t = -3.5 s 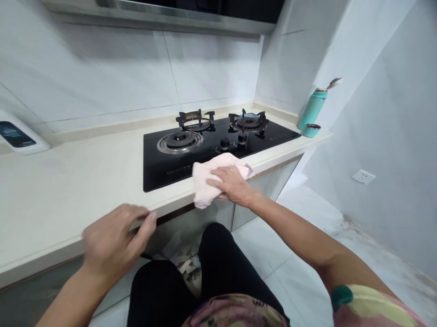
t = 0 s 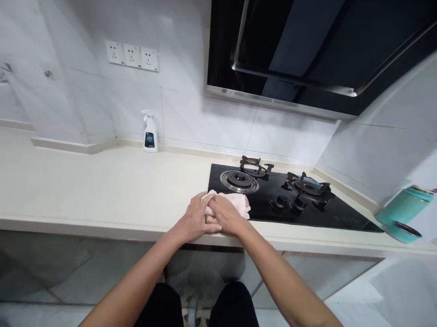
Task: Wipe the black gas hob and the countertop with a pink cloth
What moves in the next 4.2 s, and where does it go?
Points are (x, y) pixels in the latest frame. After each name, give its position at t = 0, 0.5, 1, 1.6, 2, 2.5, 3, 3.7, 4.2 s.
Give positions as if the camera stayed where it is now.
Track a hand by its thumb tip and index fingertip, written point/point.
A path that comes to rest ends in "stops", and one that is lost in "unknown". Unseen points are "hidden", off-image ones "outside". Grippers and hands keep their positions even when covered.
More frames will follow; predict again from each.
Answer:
pink cloth: (231, 204) (260, 216) (190, 220) (236, 225) (323, 229) (225, 226) (215, 231) (249, 199) (241, 213)
left hand: (219, 224)/(215, 194) (170, 324)/(170, 312) outside outside (174, 214)/(174, 212) (166, 207)/(161, 203) (159, 204)/(155, 202) (161, 207)/(156, 202) (230, 211)/(230, 200)
right hand: (209, 217)/(206, 207) (253, 216)/(254, 208) (169, 232)/(176, 221) (227, 233)/(234, 227) (314, 231)/(320, 233) (209, 250)/(210, 227) (212, 247)/(207, 228) (247, 208)/(248, 194) (212, 267)/(203, 252)

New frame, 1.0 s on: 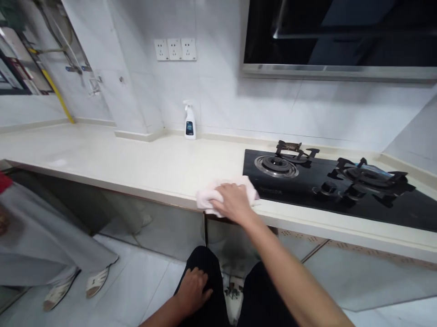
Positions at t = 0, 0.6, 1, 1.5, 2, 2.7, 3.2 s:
pink cloth: (227, 194) (271, 203) (382, 221) (259, 203) (249, 206) (285, 180) (276, 193)
left hand: (210, 290)/(208, 284) (208, 285)/(201, 290) (214, 187)/(213, 186) (206, 182)/(201, 179) (201, 179)/(197, 178) (202, 182)/(197, 178) (265, 189)/(264, 180)
right hand: (210, 201)/(214, 194) (262, 209)/(268, 205) (369, 221)/(378, 225) (244, 221)/(245, 202) (247, 219)/(241, 202) (282, 188)/(284, 175) (247, 233)/(239, 221)

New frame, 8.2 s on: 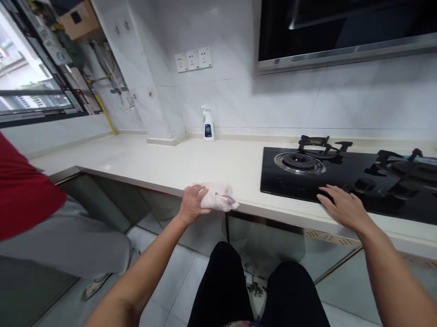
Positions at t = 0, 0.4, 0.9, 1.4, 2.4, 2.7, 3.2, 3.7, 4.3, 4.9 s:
pink cloth: (214, 197) (236, 199) (330, 216) (331, 218) outside (374, 197) (306, 175) (274, 191) (323, 205) outside
left hand: (215, 209)/(210, 193) (239, 213)/(232, 196) (340, 240)/(329, 213) (293, 212)/(299, 206) (240, 184)/(238, 179) (240, 183)/(238, 179) (240, 184)/(238, 179) (239, 183)/(237, 178) stops
right hand: (319, 196)/(318, 191) (322, 188)/(315, 188) (341, 194)/(326, 188) (306, 233)/(302, 205) outside (357, 198)/(367, 185) (296, 173)/(298, 168) (252, 193)/(256, 184) (302, 200)/(302, 196) outside

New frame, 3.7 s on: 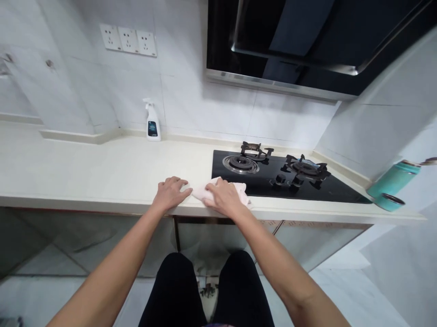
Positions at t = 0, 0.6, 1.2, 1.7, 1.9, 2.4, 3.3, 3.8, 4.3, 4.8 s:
pink cloth: (223, 193) (259, 200) (362, 212) (271, 199) (281, 196) (353, 203) (266, 204) (291, 206) (350, 208) (311, 206)
right hand: (203, 198)/(207, 188) (245, 198)/(245, 195) (347, 202)/(359, 202) (262, 205)/(262, 194) (272, 195)/(273, 188) (353, 189)/(358, 191) (247, 203)/(247, 194) (288, 210)/(289, 202) (361, 200)/(356, 199) (292, 192)/(296, 192)

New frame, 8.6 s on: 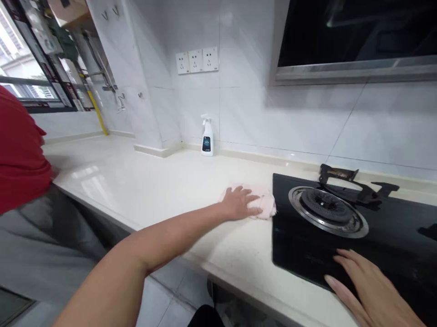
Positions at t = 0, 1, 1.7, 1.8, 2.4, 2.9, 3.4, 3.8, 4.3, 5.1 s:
pink cloth: (254, 203) (224, 172) (172, 204) (164, 192) (218, 162) (245, 188) (183, 204) (198, 172) (239, 198) (180, 182)
left hand: (263, 211)/(258, 197) (228, 170)/(222, 167) (173, 210)/(171, 199) (169, 193)/(164, 187) (228, 161)/(220, 158) (253, 194)/(249, 184) (183, 213)/(184, 200) (204, 171)/(197, 168) (249, 205)/(243, 193) (188, 180)/(180, 177)
right hand: (336, 287)/(331, 261) (254, 230)/(252, 220) (256, 233)/(253, 222) (256, 233)/(253, 221) (252, 229)/(251, 220) (256, 227)/(252, 221) (256, 231)/(253, 221) (254, 228)/(251, 222) (257, 225)/(253, 220) (254, 228)/(253, 222)

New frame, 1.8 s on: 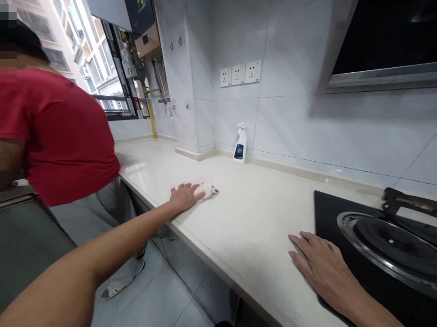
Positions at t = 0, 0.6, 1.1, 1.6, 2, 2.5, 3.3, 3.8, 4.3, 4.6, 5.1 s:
pink cloth: (199, 192) (250, 168) (280, 200) (216, 206) (230, 176) (274, 210) (213, 184) (250, 228) (168, 189) (171, 199) (255, 273)
left hand: (203, 193)/(199, 187) (261, 168)/(252, 165) (291, 209)/(285, 197) (216, 215)/(216, 202) (237, 176)/(229, 173) (286, 220)/(278, 205) (221, 183)/(213, 179) (258, 240)/(256, 219) (179, 187)/(172, 184) (179, 197)/(172, 194) (277, 315)/(263, 268)
right hand: (295, 254)/(289, 239) (290, 248)/(287, 237) (294, 247)/(289, 238) (295, 252)/(289, 239) (292, 247)/(288, 240) (296, 245)/(289, 238) (292, 247)/(289, 240) (295, 249)/(289, 240) (296, 248)/(290, 239) (295, 250)/(290, 239) (298, 253)/(291, 240)

